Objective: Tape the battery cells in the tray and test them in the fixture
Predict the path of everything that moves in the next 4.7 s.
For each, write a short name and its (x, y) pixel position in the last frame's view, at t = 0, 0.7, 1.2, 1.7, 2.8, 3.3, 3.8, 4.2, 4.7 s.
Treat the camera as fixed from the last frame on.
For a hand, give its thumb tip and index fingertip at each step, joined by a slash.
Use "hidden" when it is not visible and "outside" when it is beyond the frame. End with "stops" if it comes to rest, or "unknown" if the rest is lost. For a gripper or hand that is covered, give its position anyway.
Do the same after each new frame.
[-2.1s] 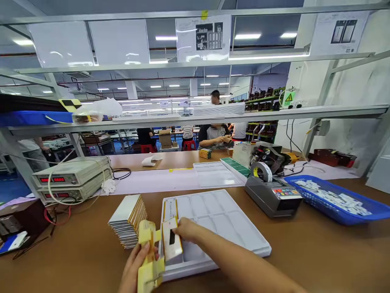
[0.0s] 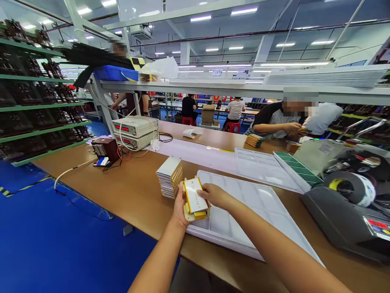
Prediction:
yellow test fixture: (196, 209) (187, 204) (144, 147) hidden (210, 194) (206, 197) stops
white battery cell: (195, 195) (204, 196) (173, 144) hidden hidden hidden hidden hidden hidden
stack of battery cells: (170, 177) (170, 177) (170, 177) (170, 177) (170, 177) (170, 177) (170, 177) (168, 174) (175, 166)
left hand: (183, 185)/(199, 184) (200, 193)/(209, 186) (182, 140)/(182, 140) unknown
right hand: (199, 191)/(200, 195) (240, 199)/(241, 202) (243, 198)/(241, 196) (244, 202)/(243, 202) stops

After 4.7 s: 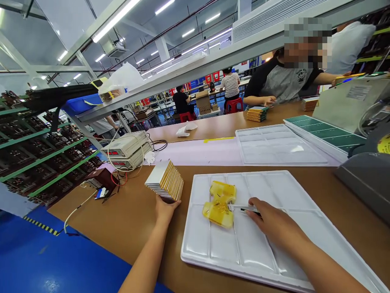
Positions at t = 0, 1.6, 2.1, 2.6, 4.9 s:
yellow test fixture: (220, 203) (220, 203) (211, 200) hidden (174, 186)
stack of battery cells: (165, 181) (219, 129) stops
empty white plastic tray: (262, 226) (262, 226) (262, 226) (243, 220) (268, 137)
thin black pick tool: (247, 210) hidden (242, 202) (279, 206) (284, 148)
left hand: (179, 200)/(165, 194) (226, 143)/(216, 137) (225, 188)/(215, 175) unknown

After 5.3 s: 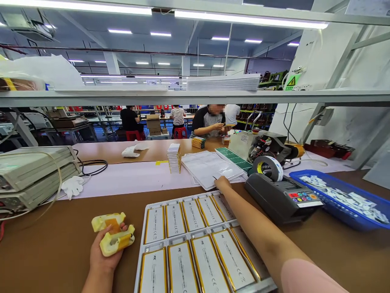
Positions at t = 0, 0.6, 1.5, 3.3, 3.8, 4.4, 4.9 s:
yellow test fixture: (113, 232) (114, 233) (127, 222) (118, 222) (117, 223) stops
white tray of battery cells: (198, 246) (198, 246) (198, 250) (194, 254) stops
thin black pick tool: hidden hidden (251, 221) hidden (265, 242) hidden hidden
tape strip with white backing: hidden hidden hidden (316, 214) (261, 259) (253, 257) (253, 257)
left hand: (114, 230)/(116, 220) (114, 229)/(117, 220) (123, 225)/(130, 216) (118, 228)/(119, 220) stops

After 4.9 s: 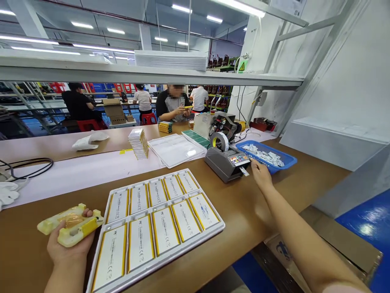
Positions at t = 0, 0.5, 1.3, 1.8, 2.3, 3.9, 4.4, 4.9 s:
thin black pick tool: hidden hidden (254, 162) (252, 168) (250, 176) hidden (264, 169) hidden
tape strip with white backing: hidden (191, 203) (185, 222) stops
tape strip with white backing: hidden hidden hidden (245, 171) (238, 174) (161, 238) stops
right hand: (251, 162)/(247, 164) (204, 190)/(207, 187) (249, 160)/(247, 160) (249, 162)/(248, 160) (233, 171)/(235, 176) (256, 164)/(251, 165) (253, 162)/(250, 165) unknown

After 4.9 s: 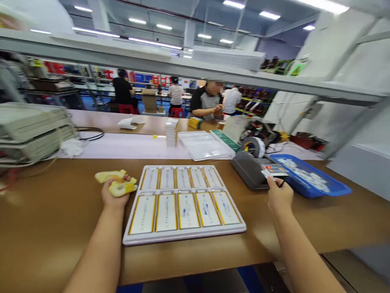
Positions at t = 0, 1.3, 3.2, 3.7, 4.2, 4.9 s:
yellow test fixture: (116, 181) (116, 183) (115, 181) (117, 186) (111, 188) (126, 184)
thin black pick tool: hidden (196, 228) (283, 180) (143, 207) (145, 199) hidden
tape strip with white backing: hidden hidden (267, 172) (144, 217) (143, 213) (143, 213)
left hand: (115, 179)/(118, 176) (115, 179)/(118, 176) (117, 178)/(117, 172) (114, 181)/(118, 179) (112, 184)/(115, 181) (122, 180)/(131, 173)

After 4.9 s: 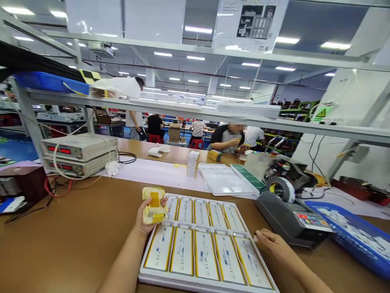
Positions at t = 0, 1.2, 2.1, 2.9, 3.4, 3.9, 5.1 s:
yellow test fixture: (155, 205) (161, 197) (161, 198) (162, 199) (162, 200) stops
thin black pick tool: hidden (257, 234) (234, 227) (233, 232) (215, 229) (217, 228) (184, 242)
tape strip with white backing: (227, 259) (227, 259) (227, 259) (232, 252) stops
tape strip with white backing: (204, 258) (204, 258) (204, 258) (204, 258) (204, 258) (210, 248) (185, 254)
left hand: (153, 200)/(161, 195) (160, 195)/(167, 188) (161, 195)/(169, 191) (161, 196)/(170, 193) (161, 197)/(170, 194) stops
right hand: (258, 231)/(260, 244) (257, 249)/(259, 243) (230, 239)/(234, 234) (231, 246)/(234, 239) (211, 244)/(217, 236) (210, 243)/(217, 238) (185, 246)/(191, 236)

